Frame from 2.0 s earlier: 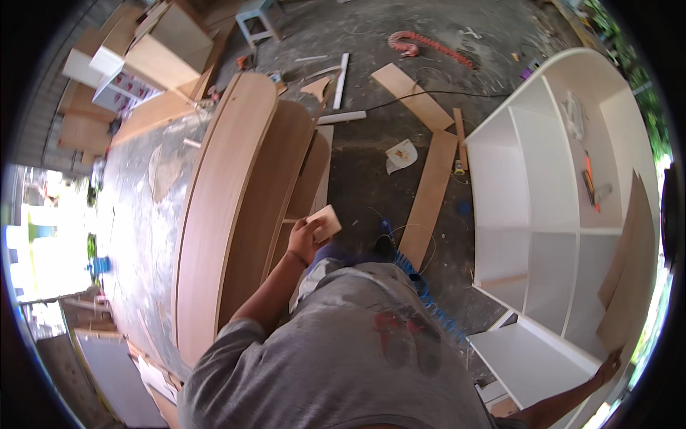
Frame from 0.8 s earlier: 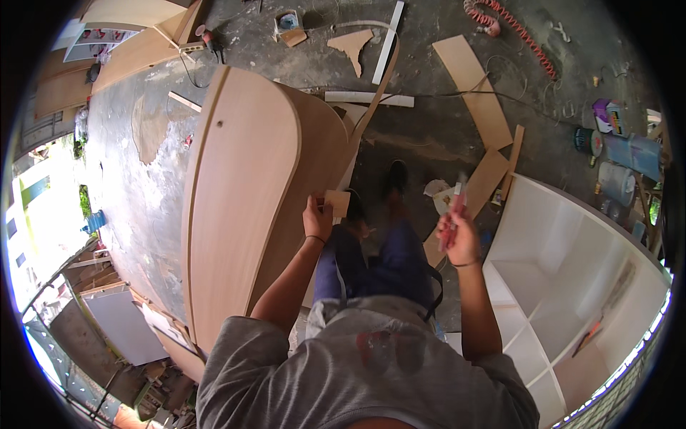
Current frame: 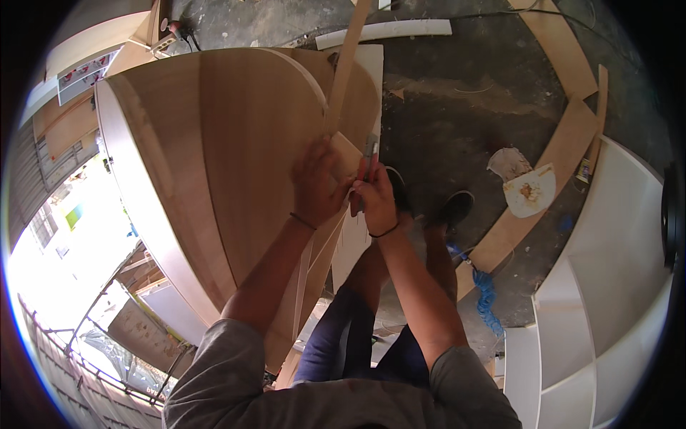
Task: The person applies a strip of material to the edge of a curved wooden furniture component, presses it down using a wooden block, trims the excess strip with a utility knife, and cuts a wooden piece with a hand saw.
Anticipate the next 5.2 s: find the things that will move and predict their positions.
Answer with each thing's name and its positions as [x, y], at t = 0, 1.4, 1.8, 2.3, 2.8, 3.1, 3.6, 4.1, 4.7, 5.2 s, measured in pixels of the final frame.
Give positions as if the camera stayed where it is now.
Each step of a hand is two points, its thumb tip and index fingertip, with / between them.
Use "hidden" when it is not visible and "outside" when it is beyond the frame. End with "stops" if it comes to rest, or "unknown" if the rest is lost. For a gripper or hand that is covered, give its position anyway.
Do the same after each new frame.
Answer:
small wooden block: [344, 157] [314, 154] [309, 156] [304, 160] [305, 161] [290, 167] [288, 161] [288, 164] [307, 151] [317, 150]
red utility knife: [367, 169] [339, 142] [333, 145] [333, 144] [324, 148] [323, 149] [320, 172] [329, 147] [322, 144] [332, 173]
left hand: [348, 176]/[334, 150] [342, 179]/[296, 130] [341, 181]/[296, 130] [340, 183]/[283, 132] [324, 167]/[289, 132] [301, 161]/[286, 134] [300, 155]/[291, 132] [300, 157]/[283, 131] [306, 153]/[301, 131] [311, 151]/[301, 132]
right hand: [356, 184]/[358, 167] [351, 158]/[339, 134] [343, 160]/[332, 134] [341, 160]/[332, 131] [335, 166]/[327, 136] [333, 168]/[326, 137] [330, 190]/[323, 160] [340, 167]/[332, 137] [332, 159]/[326, 132] [337, 182]/[331, 157]

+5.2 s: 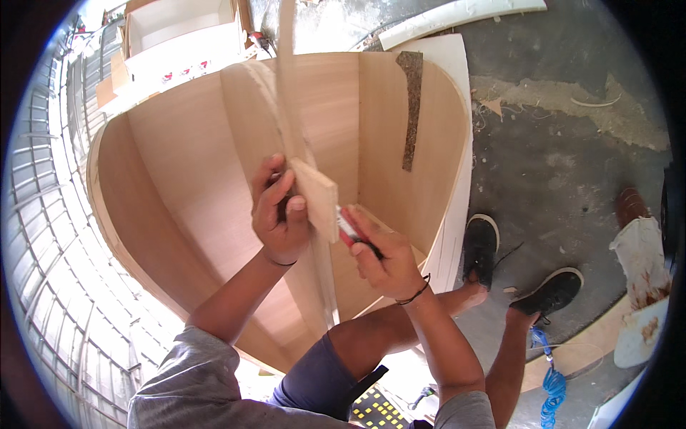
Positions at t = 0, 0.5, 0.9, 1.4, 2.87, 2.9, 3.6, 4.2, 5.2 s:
small wooden block: [316, 199] [324, 194] [303, 209] [224, 188] [224, 188] [224, 188] [224, 188] hidden hidden
red utility knife: [354, 231] [364, 112] [376, 118] [387, 116] [414, 113] [426, 108] outside hidden hidden
long wood-grain edging strip: [286, 75] [286, 10] outside outside outside outside hidden hidden hidden
left hand: [302, 202]/[292, 172] [349, 208]/[318, 178] [312, 217]/[312, 192] [340, 175]/[293, 139] [360, 172]/[313, 131] [360, 172]/[313, 131] [343, 170]/[363, 139] unknown
right hand: [359, 245]/[357, 206] [325, 140]/[361, 120] [345, 142]/[370, 128] [357, 140]/[378, 123] [383, 125]/[401, 118] [392, 120]/[412, 113] outside unknown

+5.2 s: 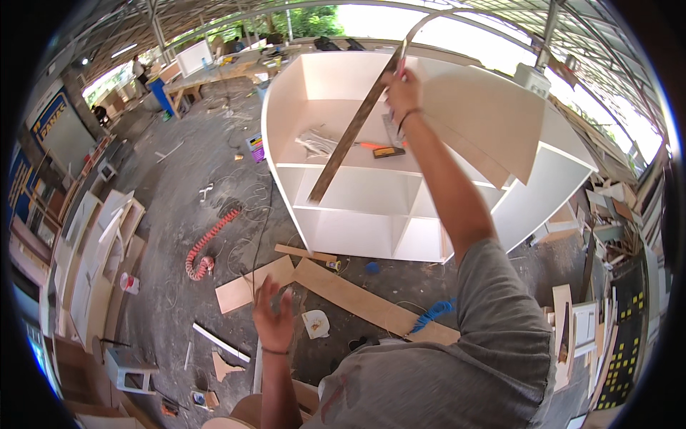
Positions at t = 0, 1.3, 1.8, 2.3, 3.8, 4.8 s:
red utility knife: [400, 69] [499, 104] hidden hidden hidden [510, 114]
long wood-grain edging strip: [375, 94] [486, 103] hidden hidden hidden hidden
left hand: [287, 296]/[269, 278] [293, 380]/[289, 379] [298, 387]/[294, 389] [293, 401]/[292, 402] [283, 398]/[273, 400] [309, 390]/[302, 391]
right hand: [382, 80]/[386, 77] [492, 110]/[495, 112] [499, 91]/[503, 90] [195, 185]/[189, 179] [259, 372]/[255, 372] [583, 185]/[594, 176]

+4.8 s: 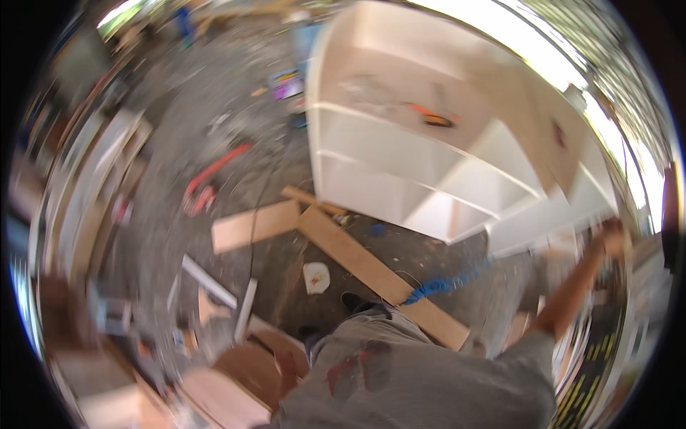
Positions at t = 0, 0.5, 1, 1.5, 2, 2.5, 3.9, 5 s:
left hand: [295, 348]/[287, 348] [321, 340]/[314, 344] [330, 344]/[324, 349] [318, 355]/[321, 357] [333, 373]/[342, 353] [319, 384]/[333, 379] [231, 374]/[235, 373] [421, 349]/[422, 347]
right hand: [601, 227]/[613, 223] [493, 197]/[496, 192] [371, 222]/[368, 216] [315, 230]/[314, 229] [195, 224]/[198, 218] [213, 274]/[212, 271] [189, 269]/[193, 268] [302, 393]/[302, 391]

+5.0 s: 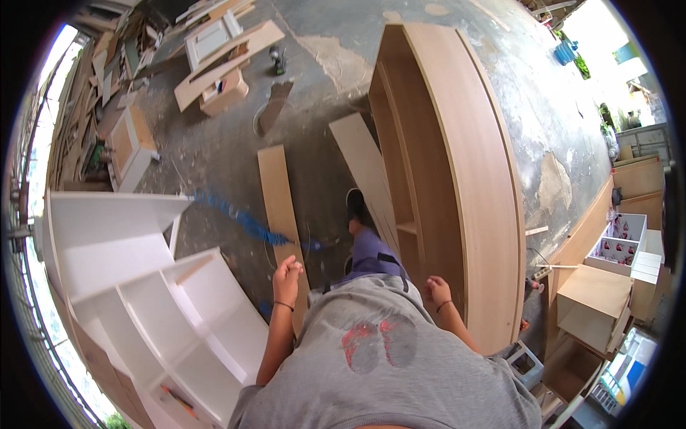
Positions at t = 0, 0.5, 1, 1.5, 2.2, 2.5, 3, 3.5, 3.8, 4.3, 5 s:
green-handled metal file: hidden [435, 43] [435, 43] [435, 43] [435, 43] [437, 44] [437, 32] outside outside outside outside
left hand: [296, 265]/[294, 256] [268, 223]/[269, 230] [247, 77]/[248, 81] [293, 20]/[291, 21] outside outside outside outside outside [351, 4]/[352, 9] [352, 49]/[344, 49]
right hand: [428, 280]/[427, 278] [408, 160]/[407, 163] [377, 52]/[375, 53] [389, 13]/[392, 15] [398, 35]/[397, 38] [413, 41]/[417, 47] [421, 33]/[423, 37] outside [316, 2]/[308, 10] [269, 8]/[263, 12] [289, 21]/[293, 31]

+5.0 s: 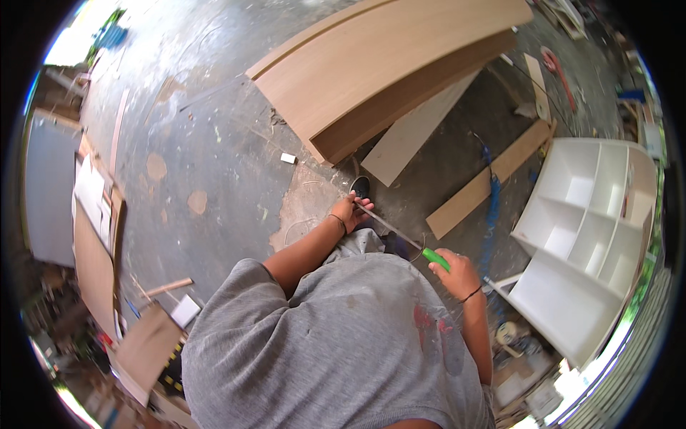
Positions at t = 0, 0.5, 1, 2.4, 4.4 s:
green-handled metal file: [401, 234] [403, 168] [377, 147] [341, 146] [360, 137]
left hand: [350, 193]/[359, 201] [349, 186]/[352, 182] [347, 174]/[342, 172] [315, 171]/[314, 170] [342, 156]/[341, 153]
right hand: [432, 266]/[436, 253] [451, 156]/[444, 147] [407, 128]/[404, 121] [361, 135]/[360, 128] [383, 120]/[381, 113]

